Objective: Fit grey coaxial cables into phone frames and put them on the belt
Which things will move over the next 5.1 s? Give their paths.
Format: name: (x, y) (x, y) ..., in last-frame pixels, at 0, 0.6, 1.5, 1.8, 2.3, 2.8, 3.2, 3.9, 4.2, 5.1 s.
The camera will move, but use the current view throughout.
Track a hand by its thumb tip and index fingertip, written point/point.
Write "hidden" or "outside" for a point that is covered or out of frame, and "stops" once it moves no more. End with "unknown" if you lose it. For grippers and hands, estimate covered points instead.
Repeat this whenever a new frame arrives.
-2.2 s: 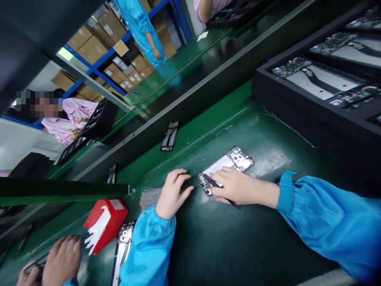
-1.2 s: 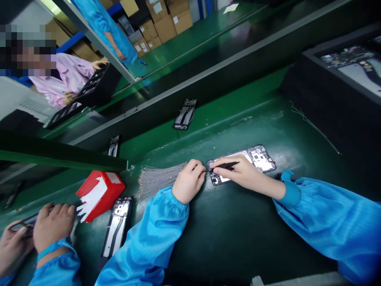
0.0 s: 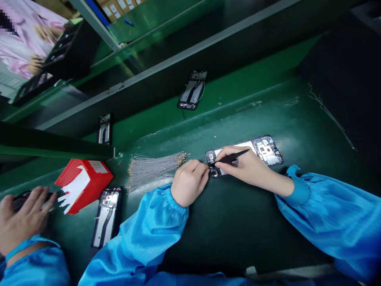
black tweezers: (231, 157) (231, 160) (239, 159) (295, 147) (295, 179) (287, 172) (285, 173) (285, 179) (277, 191) (273, 169)
open phone frame: (244, 156) (244, 157) (245, 158) (242, 157) (225, 157) (225, 157) (224, 157) (225, 157) (225, 157) (228, 166)
grey coaxial cable: (210, 166) (210, 166) (207, 168) (207, 191) (242, 180) (246, 176) (248, 177) stops
left hand: (209, 170)/(208, 172) (208, 169)/(208, 171) (204, 169)/(208, 170) (214, 179)/(212, 183) (240, 179)/(235, 180) (242, 178)/(238, 180) (242, 178)/(239, 179) (242, 178)/(240, 179) (242, 177)/(239, 178) (250, 175)/(247, 176)
right hand: (218, 164)/(218, 164) (218, 165)/(219, 167) (228, 159)/(228, 163) (277, 145)/(279, 150) (274, 176)/(265, 167) (265, 177)/(263, 176) (263, 177)/(259, 175) (263, 180)/(258, 180) (260, 185)/(255, 186) (261, 176)/(253, 163)

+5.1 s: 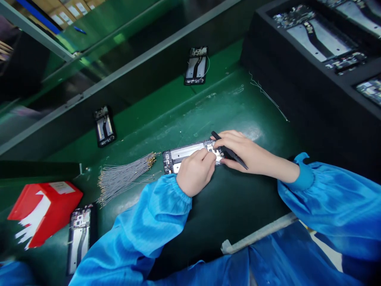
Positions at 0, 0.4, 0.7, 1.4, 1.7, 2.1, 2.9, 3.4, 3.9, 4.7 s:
black tweezers: (230, 151) (229, 152) (227, 152) (221, 151) (223, 150) (221, 149) (216, 148) (208, 150) (210, 150) (207, 151)
open phone frame: (194, 156) (193, 157) (194, 157) (191, 157) (192, 157) (189, 157) stops
left hand: (214, 161)/(213, 163) (214, 160)/(215, 160) (214, 166)/(216, 164) (216, 172)/(219, 168) (204, 171)/(212, 168) (203, 169)/(211, 167) (200, 169)/(207, 169) (200, 170)/(207, 172) (198, 166)/(204, 167) (198, 166)/(201, 170)
right hand: (223, 159)/(213, 149) (223, 160)/(213, 149) (224, 160)/(213, 150) (222, 159)/(211, 148) (223, 160)/(212, 148) (219, 160)/(211, 148) (212, 161)/(208, 147) (210, 161)/(203, 148) (209, 160)/(205, 151) (210, 159)/(200, 150)

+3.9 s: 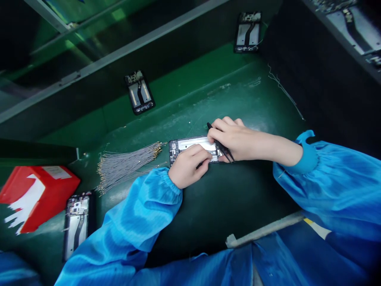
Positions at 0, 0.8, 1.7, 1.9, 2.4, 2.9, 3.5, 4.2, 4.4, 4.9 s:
black tweezers: (220, 144) (217, 145) (220, 150) (218, 149) (224, 126) (207, 141) (212, 136) (205, 133) stops
open phone frame: (199, 152) (200, 150) (206, 152) (205, 152) (207, 46) stops
open phone frame: (139, 92) (139, 92) (151, 78) (154, 73) (217, 137) (215, 133) (219, 134) (209, 129) stops
left hand: (208, 159)/(213, 161) (207, 159)/(210, 163) (171, 87)/(160, 78) (166, 86)/(157, 70) (206, 151)/(210, 141) (183, 171)/(182, 173) (183, 150)/(185, 152) stops
right hand: (218, 154)/(214, 144) (219, 153)/(209, 143) (214, 166)/(212, 147) (213, 160)/(211, 143) (214, 129)/(213, 121) (202, 153)/(196, 139) (204, 144)/(197, 133) (195, 140)/(195, 141) stops

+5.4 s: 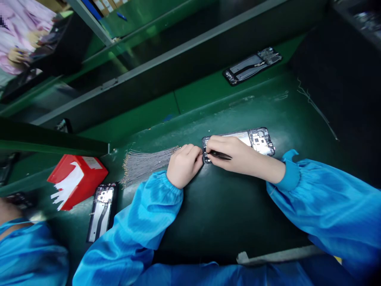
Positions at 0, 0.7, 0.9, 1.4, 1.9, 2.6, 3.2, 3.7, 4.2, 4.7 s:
black tweezers: (219, 155) (290, 156) (284, 157) (287, 155) (285, 156) (283, 169) (255, 150) (254, 148) (247, 147) (251, 145)
open phone frame: (239, 145) (219, 151) stops
grey coaxial cable: (204, 155) (231, 177) (237, 169) (242, 164) (242, 164) (242, 163) hidden hidden hidden hidden
left hand: (200, 154)/(199, 156) (221, 174)/(217, 176) (229, 170)/(229, 170) (235, 166)/(232, 168) (234, 166)/(232, 167) (235, 167)/(232, 168) (232, 157)/(235, 158) (234, 168)/(244, 166) (235, 170)/(243, 166) (226, 165)/(237, 165)
right hand: (213, 153)/(213, 157) (262, 155)/(261, 156) (262, 159)/(259, 157) (262, 159)/(258, 159) (261, 160)/(257, 160) (262, 167)/(256, 170) (248, 159)/(240, 149) stops

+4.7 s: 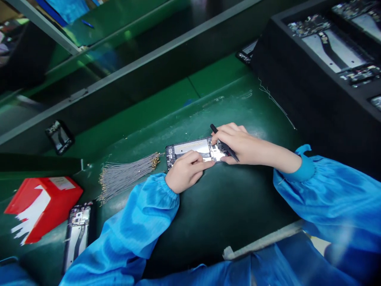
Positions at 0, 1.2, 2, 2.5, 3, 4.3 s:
black tweezers: (224, 143) (220, 142) (211, 143) (213, 144) (210, 146) (209, 120)
open phone frame: (196, 154) (194, 154) (190, 156) (190, 156) (190, 155) (183, 59)
open phone frame: (60, 137) (60, 137) (60, 137) (60, 137) (60, 137) (87, 120)
left hand: (204, 165)/(215, 163) (203, 165)/(212, 163) (203, 166)/(212, 166) (202, 160)/(205, 163) (202, 159)/(205, 163) (103, 132)/(93, 127)
right hand: (225, 156)/(215, 147) (221, 156)/(213, 145) (213, 155)/(206, 146) (209, 156)/(207, 147) (209, 151)/(202, 145) (203, 127)/(202, 118)

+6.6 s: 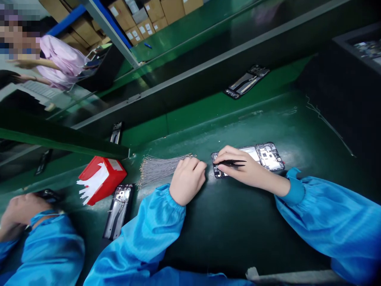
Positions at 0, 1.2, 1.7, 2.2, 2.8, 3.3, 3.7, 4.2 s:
black tweezers: (229, 163) (231, 162) (232, 158) (231, 157) (225, 173) (227, 162) (229, 157) (229, 158)
open phone frame: (248, 161) (244, 160) (244, 159) (243, 159) (246, 160) (256, 167) (255, 166) (252, 166)
left hand: (201, 171)/(202, 171) (206, 172)/(207, 175) (206, 173)/(208, 175) (206, 173)/(207, 175) (206, 169)/(207, 170) (209, 173)/(210, 172) stops
right hand: (220, 167)/(215, 165) (222, 165)/(222, 169) (220, 163)/(219, 164) (220, 163)/(219, 164) (220, 171)/(218, 175) (220, 167)/(218, 168) (221, 164)/(220, 165) (220, 164)/(219, 165)

